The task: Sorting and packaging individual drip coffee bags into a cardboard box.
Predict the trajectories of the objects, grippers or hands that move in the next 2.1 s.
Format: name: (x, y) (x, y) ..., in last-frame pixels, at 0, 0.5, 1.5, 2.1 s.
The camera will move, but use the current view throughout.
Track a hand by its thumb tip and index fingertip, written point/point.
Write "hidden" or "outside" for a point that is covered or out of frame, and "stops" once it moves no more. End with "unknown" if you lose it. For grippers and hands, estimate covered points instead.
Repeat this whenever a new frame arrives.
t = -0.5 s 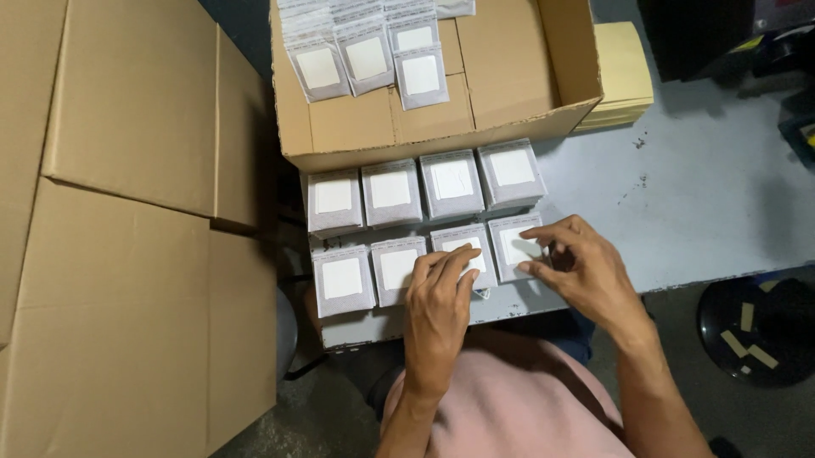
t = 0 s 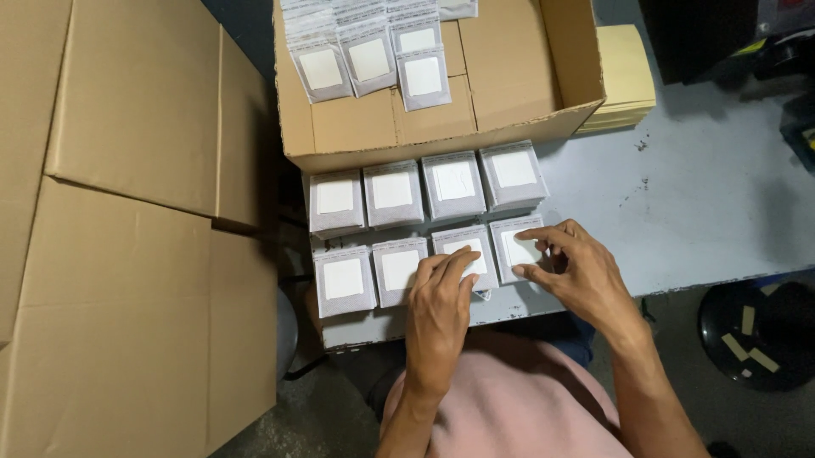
gray drip coffee bag with white label: (457, 8) (457, 8) (457, 8) outside
left hand: (475, 280)/(477, 250) (441, 260)/(440, 236) (325, 76)/(315, 38) (325, 71)/(318, 38)
right hand: (518, 274)/(516, 237) (543, 212)/(548, 221) (469, 4)/outside outside

